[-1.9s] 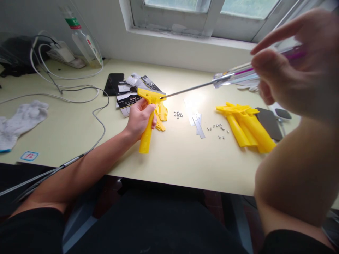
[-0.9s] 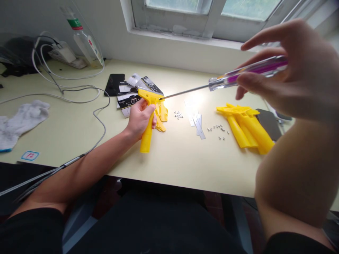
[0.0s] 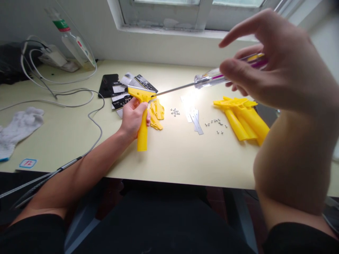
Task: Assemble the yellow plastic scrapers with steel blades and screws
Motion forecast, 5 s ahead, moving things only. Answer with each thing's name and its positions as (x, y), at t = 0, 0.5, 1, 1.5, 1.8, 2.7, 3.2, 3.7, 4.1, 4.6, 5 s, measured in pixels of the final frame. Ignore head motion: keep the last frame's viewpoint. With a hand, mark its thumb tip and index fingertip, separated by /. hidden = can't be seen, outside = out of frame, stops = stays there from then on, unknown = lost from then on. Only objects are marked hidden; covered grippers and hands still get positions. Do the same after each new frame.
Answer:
screwdriver with clear purple handle: (212, 79) (218, 64) (216, 69) (214, 74) (214, 73) (214, 75) (213, 76) (212, 71) (212, 67) (211, 72) (210, 73)
right hand: (219, 71)/(219, 49) (226, 65)/(229, 34) (224, 66)/(228, 35) (221, 85)/(223, 44) (221, 84)/(227, 32) (225, 64)/(224, 38) (228, 69)/(227, 40) unknown

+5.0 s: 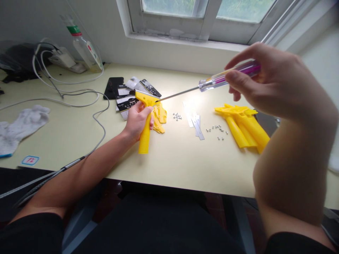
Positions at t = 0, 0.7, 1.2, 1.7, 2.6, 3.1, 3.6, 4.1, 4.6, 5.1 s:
yellow plastic scraper: (147, 119) (147, 119) (147, 119) (146, 119) (147, 119) (148, 122) (151, 121) (151, 121) (168, 112) (163, 107)
screwdriver with clear purple handle: (213, 83) (214, 84) (214, 84) (213, 84) (214, 83) (204, 95) (198, 102) (181, 113) (220, 85) (178, 110)
left hand: (155, 108)/(152, 105) (155, 108)/(152, 105) (154, 108)/(152, 104) (154, 107)/(152, 104) (155, 108)/(152, 104) (157, 108)/(154, 105) (160, 109)/(158, 107) (156, 107)/(158, 108) (166, 123)/(176, 113) (163, 117)/(169, 111)
right hand: (224, 78)/(225, 72) (223, 81)/(222, 74) (224, 81)/(222, 75) (226, 89)/(218, 70) (227, 79)/(226, 62) unknown

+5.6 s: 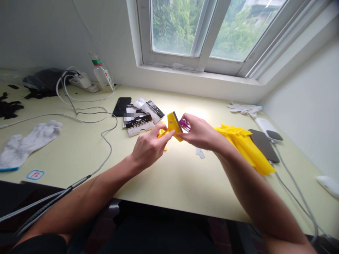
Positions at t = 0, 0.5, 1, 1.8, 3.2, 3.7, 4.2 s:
yellow plastic scraper: (169, 128) (169, 131) (171, 135) (171, 135) (163, 144) stops
screwdriver with clear purple handle: (185, 125) (187, 123) (234, 99) (213, 119) stops
left hand: (166, 138)/(173, 131) (165, 139)/(173, 134) (165, 142)/(177, 139) (166, 141)/(176, 139) (169, 132)/(170, 125) (169, 131)/(170, 126) (174, 135)/(171, 128)
right hand: (179, 134)/(186, 129) (181, 130)/(186, 127) (240, 83)/(242, 79) (211, 144)/(213, 144) (176, 128)/(175, 129) (173, 126)/(172, 126) (173, 127)/(177, 123)

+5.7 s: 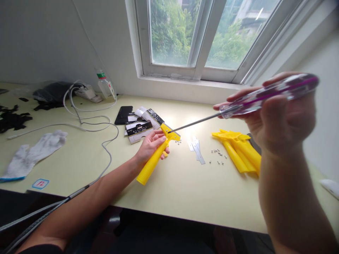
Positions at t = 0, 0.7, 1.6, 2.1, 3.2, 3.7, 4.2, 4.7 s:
yellow plastic scraper: (159, 151) (159, 151) (158, 149) (156, 148) (154, 145) stops
screwdriver with clear purple handle: (238, 108) (223, 115) (218, 115) (217, 117) (217, 113) (212, 112) (211, 111) (207, 112)
left hand: (169, 137)/(165, 134) (167, 138)/(165, 134) (166, 135)/(162, 133) (164, 134)/(160, 132) (162, 132)/(159, 126) (160, 130)/(157, 123) stops
right hand: (268, 101)/(265, 84) (240, 120)/(244, 99) (234, 105)/(239, 101) (236, 112)/(237, 101) (231, 110)/(234, 101) (225, 114)/(231, 99) (226, 110)/(228, 99) (218, 110)/(223, 100)

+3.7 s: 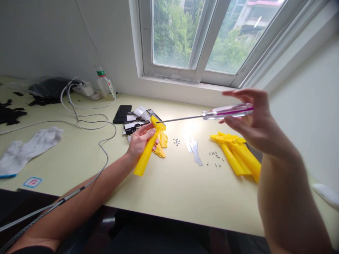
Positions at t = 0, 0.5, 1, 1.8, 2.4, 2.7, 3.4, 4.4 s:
yellow plastic scraper: (151, 143) (153, 144) (152, 143) (150, 142) (151, 144) (152, 146) (154, 142) (199, 111)
screwdriver with clear purple handle: (212, 115) (211, 114) (207, 115) (212, 113) (216, 113) (203, 116) (196, 127) (196, 127)
printed cardboard scraper sleeve: (136, 131) (136, 131) (136, 131) (136, 131) (136, 131) (136, 131) (136, 131) (145, 128)
left hand: (159, 131)/(157, 123) (160, 132)/(158, 125) (159, 131)/(156, 125) (158, 130)/(154, 124) (157, 130)/(154, 124) (159, 130)/(156, 126) (156, 128)/(153, 128) (147, 137)/(147, 124)
right hand: (225, 117)/(231, 102) (226, 113)/(228, 103) (218, 113)/(223, 103) unknown

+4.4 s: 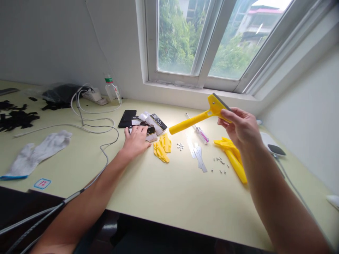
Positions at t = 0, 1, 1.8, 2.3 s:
yellow plastic scraper: (201, 117) (193, 130) (191, 137) (175, 152)
printed cardboard scraper sleeve: (148, 133) (178, 150) (178, 156) (181, 149)
left hand: (150, 142)/(150, 129) (171, 156)/(184, 147) (174, 161)/(188, 155) (173, 156)/(184, 156)
right hand: (218, 112)/(222, 113) (212, 119)/(214, 120) (207, 123)/(208, 125) (187, 135)/(188, 138)

